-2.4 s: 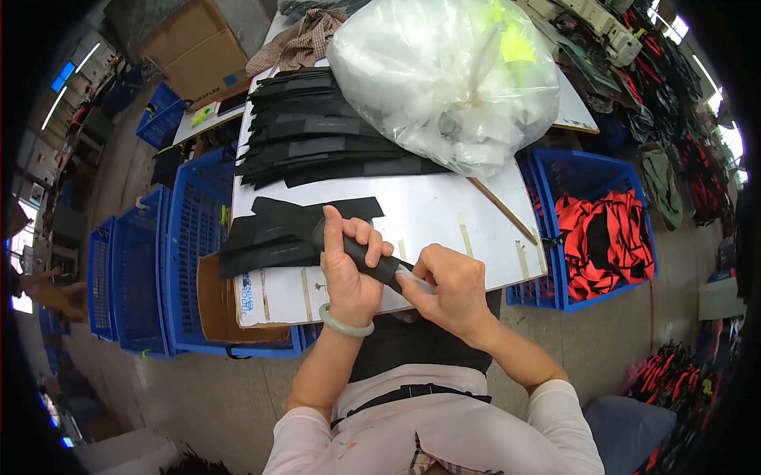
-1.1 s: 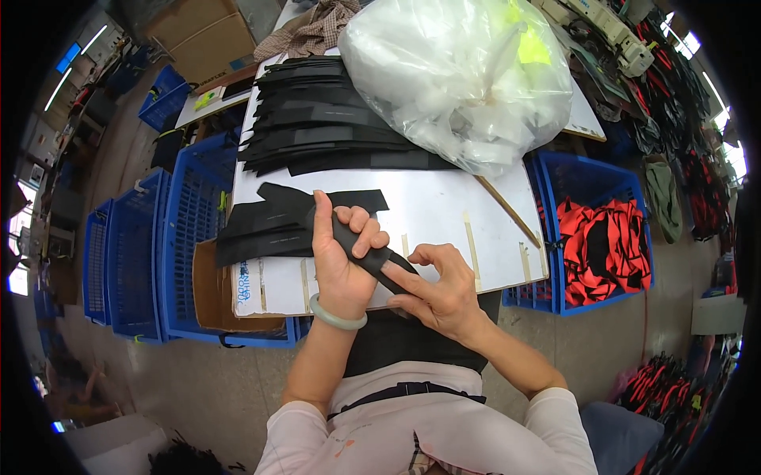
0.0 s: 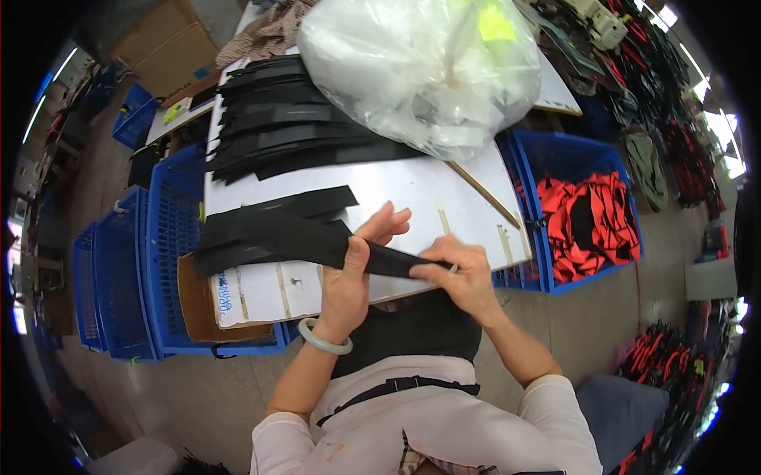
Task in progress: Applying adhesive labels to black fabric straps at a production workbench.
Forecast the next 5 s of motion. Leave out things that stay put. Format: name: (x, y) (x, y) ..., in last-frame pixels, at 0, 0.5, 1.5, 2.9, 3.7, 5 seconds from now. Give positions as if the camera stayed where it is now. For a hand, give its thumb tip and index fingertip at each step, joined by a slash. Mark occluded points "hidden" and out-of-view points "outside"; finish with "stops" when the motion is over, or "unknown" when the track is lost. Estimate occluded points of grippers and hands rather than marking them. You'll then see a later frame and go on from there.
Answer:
black fabric strap: (354, 253) (420, 264) (419, 268) (421, 270) (425, 269) (277, 216)
left hand: (357, 237)/(397, 215) (423, 305)/(436, 268) (428, 298)/(443, 269) (445, 294)/(454, 264) (447, 298)/(456, 268) (292, 237)/(292, 218)
right hand: (420, 273)/(421, 264) (463, 285)/(464, 259) (471, 277)/(461, 261) (357, 294)/(348, 292) (355, 290)/(358, 285) (332, 153)/(330, 146)

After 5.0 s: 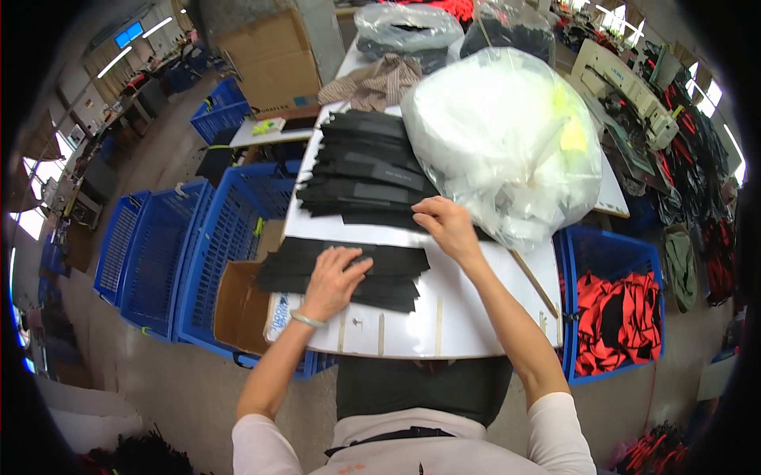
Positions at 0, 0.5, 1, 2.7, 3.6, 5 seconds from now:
black fabric strap: (410, 221) (400, 215) (423, 206) (404, 273) (424, 265) (397, 316)
left hand: (363, 280)/(368, 264) (369, 255)/(363, 242) (384, 241)/(390, 234) (407, 251)/(415, 257) (396, 215)/(421, 235) (388, 267)/(395, 294)
right hand: (420, 217)/(419, 210) (397, 208)/(401, 203) (409, 193)/(412, 189) (429, 302)/(434, 312) (437, 289)/(444, 266) (502, 195)/(513, 165)

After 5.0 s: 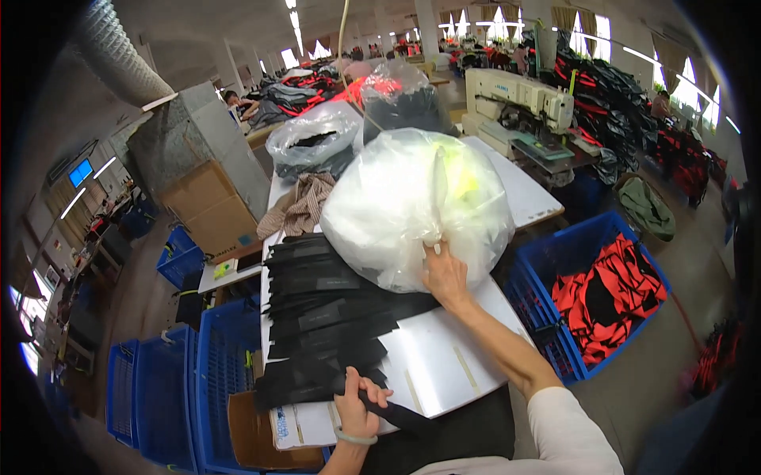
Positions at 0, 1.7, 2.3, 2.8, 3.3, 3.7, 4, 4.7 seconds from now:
black fabric strap: (371, 401) (394, 389) (406, 307) (392, 362) (387, 365) (380, 369) (381, 377) (367, 389)
translucent white label: hidden hidden (435, 288) (414, 354) (403, 356) (399, 364) (411, 381) (401, 400)
left hand: (347, 366)/(362, 385) (386, 361)/(398, 377) (410, 278)/(405, 274) (418, 364)/(423, 346) (418, 363)/(419, 358) (411, 361)/(409, 367) (407, 364)/(407, 374) (328, 359)/(353, 376)
right hand: (428, 267)/(426, 238) (433, 280)/(443, 271) (442, 284)/(447, 288) (435, 362)/(432, 363) (423, 375)/(428, 372) (413, 374)/(416, 373) (414, 386)/(419, 382) (412, 404)/(424, 399)

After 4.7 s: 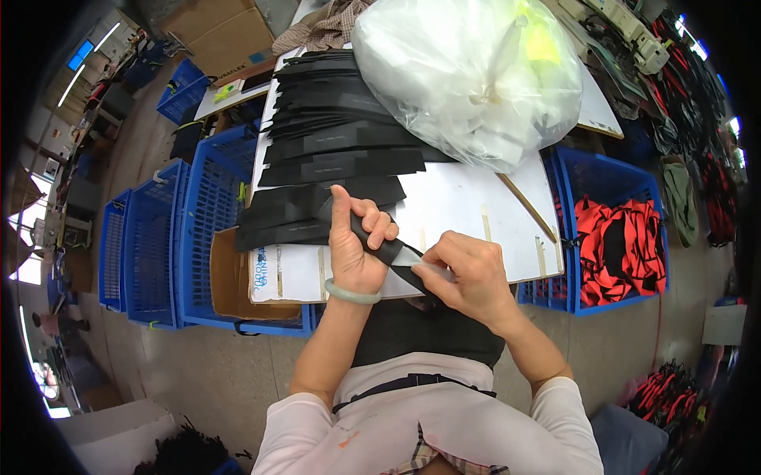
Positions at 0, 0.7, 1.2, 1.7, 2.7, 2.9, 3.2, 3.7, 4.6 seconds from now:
black fabric strap: (373, 236) (379, 240) (377, 240) (374, 237) (463, 263) (455, 266) (456, 266) (454, 268) (450, 270)
left hand: (331, 187)/(358, 215) (333, 188)/(360, 219) (333, 190)/(358, 218) (325, 190)/(353, 214) (465, 307)/(479, 267) (455, 305)/(473, 267) (455, 299)/(472, 269) (455, 298)/(475, 268) (465, 297)/(477, 268)
right hand: (423, 270)/(440, 267) (409, 265)/(415, 256) (406, 271)/(411, 260) (402, 283)/(398, 260) (495, 278)/(496, 265) (493, 291)/(496, 264) (491, 293)/(492, 266) (495, 286)/(490, 267) (498, 283)/(489, 267)

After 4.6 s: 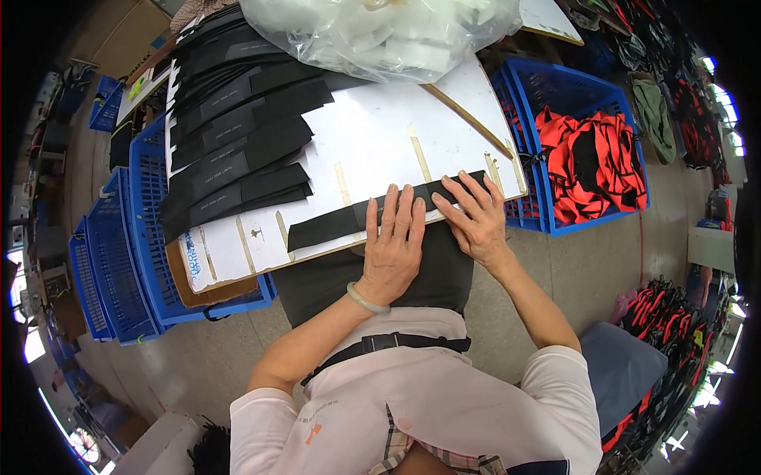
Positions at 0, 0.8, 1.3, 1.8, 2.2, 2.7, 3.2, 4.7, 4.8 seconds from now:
black fabric strap: (390, 209) (394, 209) (400, 207) (395, 207) (329, 213) (238, 161) (240, 192) (232, 182) (232, 182)
black fabric strap: (244, 121) (244, 121) (244, 121) (244, 121) (244, 121) (244, 121) (244, 155) (236, 138) (257, 142)
left hand: (414, 237)/(419, 203) (412, 242)/(429, 204) (435, 225)/(426, 195) (425, 208)/(415, 178) (336, 223)/(352, 194) (262, 195)/(257, 173) (265, 212)/(260, 189) (211, 152)/(226, 118) (222, 148)/(242, 119)
right hand: (452, 215)/(436, 198) (495, 213)/(491, 193) (369, 242)/(353, 227) (343, 256)/(317, 238) (410, 136)/(396, 123) (270, 134)/(265, 128) (253, 156)/(249, 142) (265, 148)/(266, 143) (284, 152)/(286, 149)

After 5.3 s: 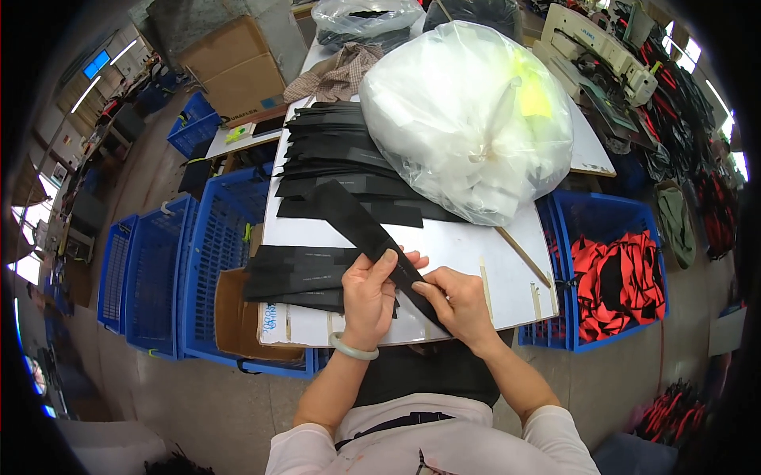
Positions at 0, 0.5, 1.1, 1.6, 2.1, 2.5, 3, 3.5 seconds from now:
black fabric strap: (390, 256) (386, 267) (391, 264) (385, 264) (389, 284) (394, 285) (396, 269) (396, 271)
translucent white label: hidden hidden hidden hidden hidden (487, 208) (441, 281) (443, 286)
left hand: (390, 255)/(400, 246) (380, 254)/(405, 240) (376, 235)/(398, 248) (398, 242)/(410, 263) (384, 249)/(400, 281) (396, 252)/(404, 270) (431, 284)/(438, 258) (436, 284)/(438, 265)
right hand: (419, 288)/(428, 286) (425, 305)/(429, 303) (425, 296)/(434, 284) (421, 304)/(426, 294) (454, 185)/(466, 181) (494, 222)/(498, 233) (471, 284)/(471, 297) (441, 298)/(451, 276)

